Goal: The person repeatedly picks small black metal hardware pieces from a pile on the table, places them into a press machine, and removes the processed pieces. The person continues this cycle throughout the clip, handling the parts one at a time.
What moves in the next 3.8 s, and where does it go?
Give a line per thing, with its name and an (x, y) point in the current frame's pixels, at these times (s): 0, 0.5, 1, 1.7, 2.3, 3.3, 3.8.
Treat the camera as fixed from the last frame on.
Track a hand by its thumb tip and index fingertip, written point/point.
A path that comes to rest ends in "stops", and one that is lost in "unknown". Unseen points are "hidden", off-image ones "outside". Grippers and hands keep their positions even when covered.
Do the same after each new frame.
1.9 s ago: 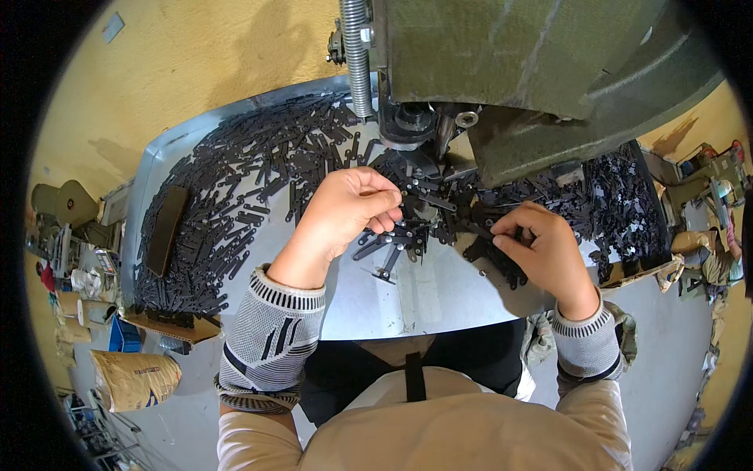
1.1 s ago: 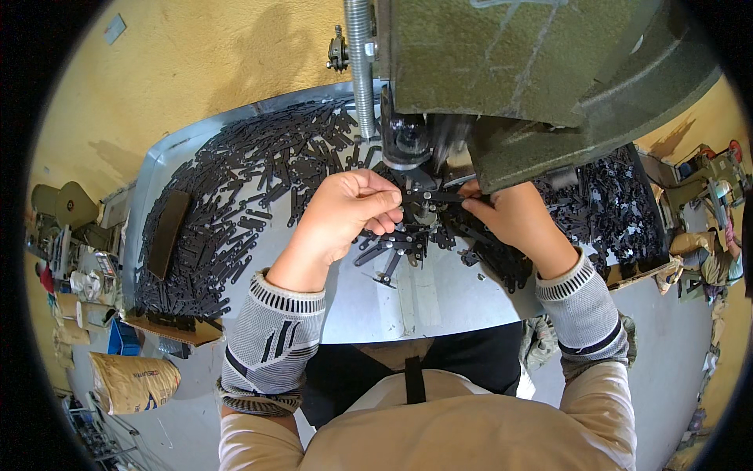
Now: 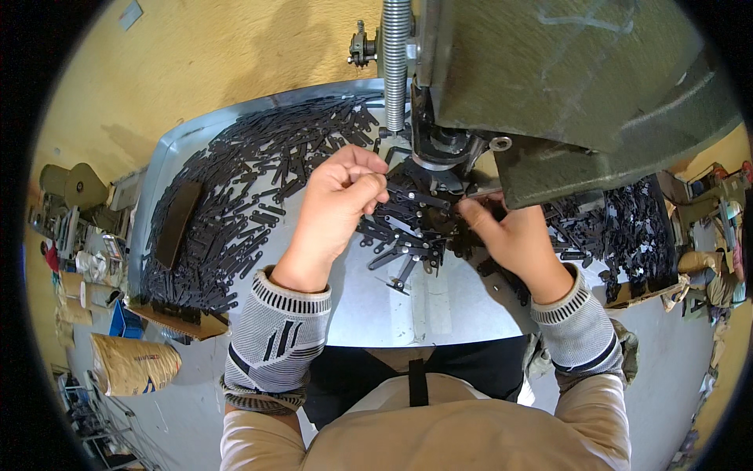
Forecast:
small black metal bracket: hidden (545, 217) (517, 259) (500, 265) (481, 226) (461, 230) (472, 217)
black metal strip: hidden hidden (332, 204) (344, 181) (436, 213) (428, 224) (432, 215)
left hand: (379, 178)/(384, 170) (328, 175)/(333, 161) (338, 204)/(328, 202) (345, 191)/(338, 173) (426, 200)/(425, 202) (414, 212)/(414, 211) (413, 208)/(414, 210)
right hand: (469, 208)/(468, 206) (569, 173)/(552, 164) (518, 239)/(499, 220) (495, 243)/(490, 253) (487, 234)/(484, 233) (520, 278)/(521, 267) (512, 273)/(514, 263)

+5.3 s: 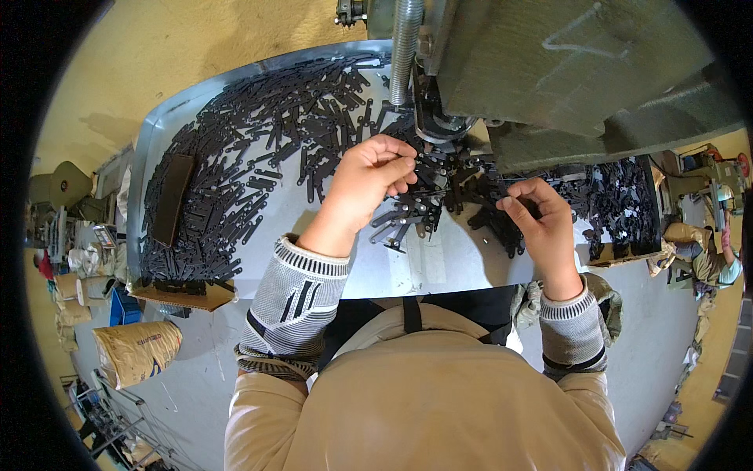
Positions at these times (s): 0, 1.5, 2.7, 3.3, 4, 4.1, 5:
bunch of riveted black metal hinges: (413, 212) (413, 212) (420, 212) (410, 217) (343, 201) (350, 206) (352, 330)
riveted black metal hinge: hidden hidden hidden hidden (384, 236) (384, 236) (505, 264)
left hand: (412, 160)/(414, 155) (353, 197)/(350, 190) (410, 236)/(428, 200) (400, 221)/(413, 207) (361, 213)/(355, 192) (365, 218)/(361, 193) (364, 337)/(357, 318)
right hand: (507, 199)/(509, 194) (523, 149)/(510, 133) (461, 226)/(459, 213) (464, 159)/(457, 144) (507, 153)/(501, 145) (510, 152)/(504, 145) (513, 264)/(518, 255)

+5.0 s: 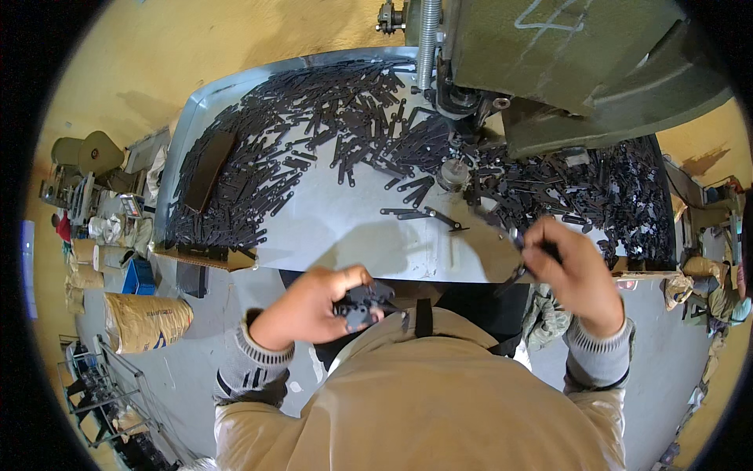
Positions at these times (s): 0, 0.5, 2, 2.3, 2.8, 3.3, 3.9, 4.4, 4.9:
small black metal bracket: hidden hidden (505, 256) (503, 228) (491, 177) (477, 176) (463, 175) stops
black metal strip: hidden hidden (435, 170) (447, 160) (450, 163) (443, 166) stops
black metal strip: hidden hidden hidden hidden hidden hidden hidden (516, 226) (516, 204)
left hand: (374, 316)/(370, 294) (391, 316)/(395, 289) (425, 163)/(424, 165) (439, 150)/(438, 153) (445, 156)/(443, 162) (433, 160)/(434, 164) stops
right hand: (525, 256)/(530, 248) (445, 278)/(455, 262) (509, 224)/(501, 230) (511, 223)/(515, 219) (499, 185)/(501, 188) (487, 184)/(487, 179) (508, 243)/(518, 220) (523, 234)/(523, 224) (523, 211)/(525, 205)

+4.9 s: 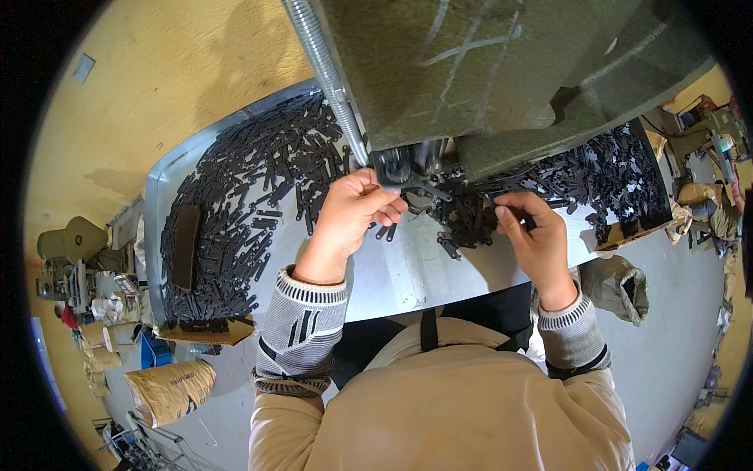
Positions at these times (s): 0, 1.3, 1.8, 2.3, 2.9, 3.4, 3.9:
black metal strip: (406, 188) (385, 183) (383, 183) hidden hidden hidden hidden
black metal strip: (492, 207) (420, 186) hidden hidden hidden hidden hidden
small black metal bracket: hidden hidden hidden (487, 211) (476, 214) (449, 187) (427, 187)
black metal strip: hidden hidden (382, 217) (388, 217) (394, 211) (409, 191) (405, 189)
left hand: (393, 188)/(395, 189) (363, 170)/(365, 168) (366, 178)/(368, 171) (383, 230)/(375, 228) (392, 226)/(383, 224) (405, 195)/(399, 191) (396, 190)/(397, 190)
right hand: (500, 213)/(501, 206) (448, 185)/(448, 174) (460, 184)/(455, 179) (491, 200)/(476, 183) (494, 195)/(488, 199) (452, 186)/(451, 193) (465, 209)/(467, 202)

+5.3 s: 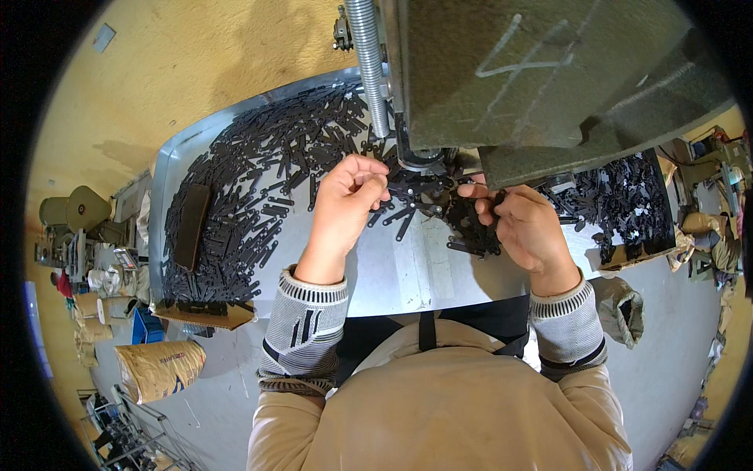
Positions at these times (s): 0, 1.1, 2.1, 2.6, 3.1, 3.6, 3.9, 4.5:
small black metal bracket: (497, 203) (491, 198) (445, 189) (448, 192) (449, 189) hidden hidden hidden
black metal strip: (405, 225) (397, 227) (419, 192) (422, 189) (421, 181) (391, 183) (390, 185) hidden
black metal strip: hidden hidden hidden (494, 243) (501, 224) (467, 200) (433, 187) hidden
left hand: (383, 176)/(386, 172) (407, 238)/(401, 230) (410, 189)/(410, 188) (409, 189)/(409, 189) (405, 182)/(407, 187) (371, 171)/(375, 167) (369, 173)/(372, 167) (384, 206)/(379, 200)
right hand: (496, 202)/(476, 184) (498, 191)/(483, 194) (447, 190)/(447, 188) (498, 245)/(504, 237) (506, 233)/(513, 229) (474, 202)/(476, 192) (449, 193)/(450, 185) (499, 201)/(481, 185)

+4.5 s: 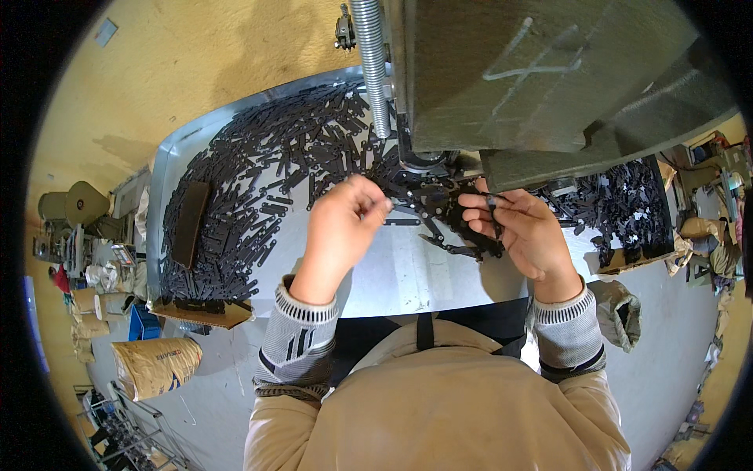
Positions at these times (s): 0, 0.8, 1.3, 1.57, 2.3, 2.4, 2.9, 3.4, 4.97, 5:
small black metal bracket: (493, 214) (502, 216) (451, 187) (447, 192) (451, 192) hidden hidden hidden hidden hidden
black metal strip: (402, 221) (403, 222) (428, 185) (424, 190) (425, 184) (414, 178) (398, 185) hidden hidden hidden
left hand: (384, 206)/(378, 200) (406, 225)/(405, 214) (419, 182)/(417, 183) (414, 188)/(414, 188) (407, 181)/(407, 185) (396, 172)/(399, 175) (378, 171)/(380, 162) (355, 181)/(351, 174) (411, 187)/(411, 189) (410, 187)/(411, 189)
right hand: (499, 203)/(481, 187) (502, 205)/(504, 208) (465, 192)/(462, 198) (452, 194)/(451, 199) (483, 230)/(485, 227) (470, 212)/(474, 209) (457, 187)/(463, 171) (476, 254)/(472, 245) (456, 206)/(456, 197) (457, 207)/(456, 197)

